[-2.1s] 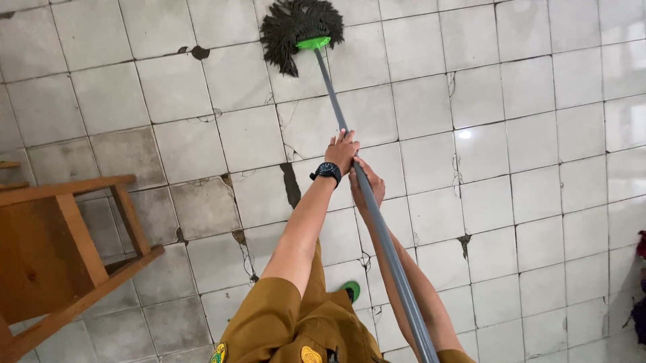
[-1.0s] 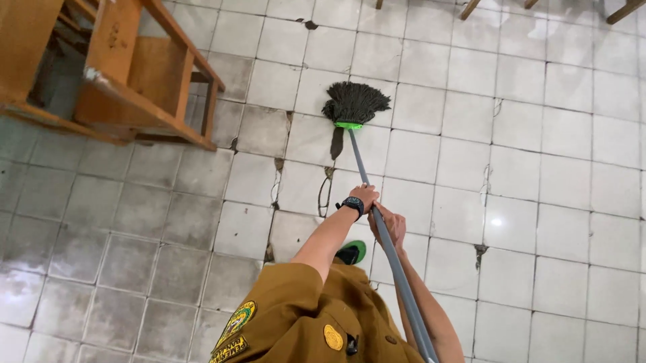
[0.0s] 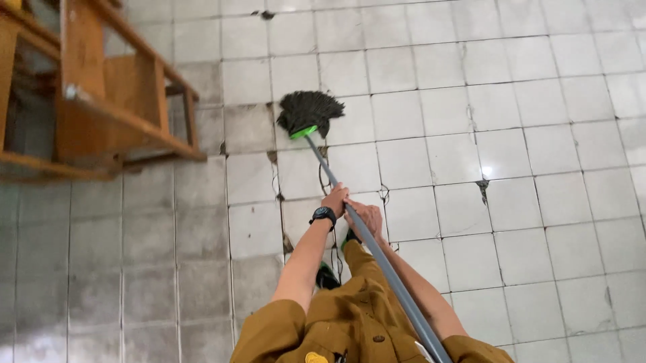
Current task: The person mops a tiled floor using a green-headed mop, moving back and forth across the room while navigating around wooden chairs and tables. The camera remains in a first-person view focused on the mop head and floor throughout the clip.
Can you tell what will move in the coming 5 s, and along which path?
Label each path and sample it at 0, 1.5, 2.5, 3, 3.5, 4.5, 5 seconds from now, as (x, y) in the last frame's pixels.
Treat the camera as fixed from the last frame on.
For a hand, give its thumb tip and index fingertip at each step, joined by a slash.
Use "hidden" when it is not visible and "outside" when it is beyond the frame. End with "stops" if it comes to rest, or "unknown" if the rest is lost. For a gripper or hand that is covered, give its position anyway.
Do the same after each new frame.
green-headed mop with grey handle: (328, 171) outside outside outside outside outside outside
left hand: (343, 204)/(346, 198) outside outside outside outside outside outside
right hand: (346, 211)/(343, 205) outside outside outside outside outside outside

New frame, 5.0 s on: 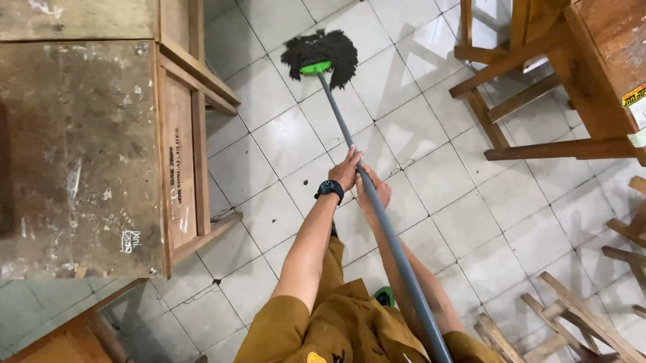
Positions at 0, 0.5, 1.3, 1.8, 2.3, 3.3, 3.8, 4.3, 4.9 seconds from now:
green-headed mop with grey handle: (346, 134) (357, 157) (426, 339) (428, 333) (420, 237) outside outside outside outside
left hand: (355, 174)/(362, 152) (365, 199)/(373, 179) (419, 335)/(427, 330) (428, 328)/(425, 317) (425, 247)/(420, 239) (406, 29)/(405, 28) outside outside outside
right hand: (356, 174)/(362, 165) (367, 204)/(372, 193) outside outside (444, 294)/(440, 284) (421, 12)/(413, 3) outside outside outside

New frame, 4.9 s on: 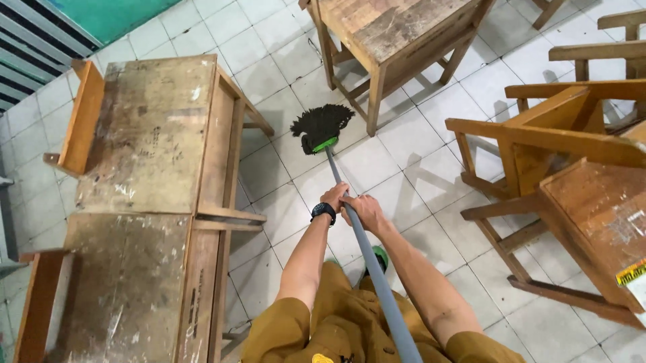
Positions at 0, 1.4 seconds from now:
green-headed mop with grey handle: (336, 174) outside
left hand: (344, 197)/(349, 195) outside
right hand: (346, 211)/(345, 207) outside

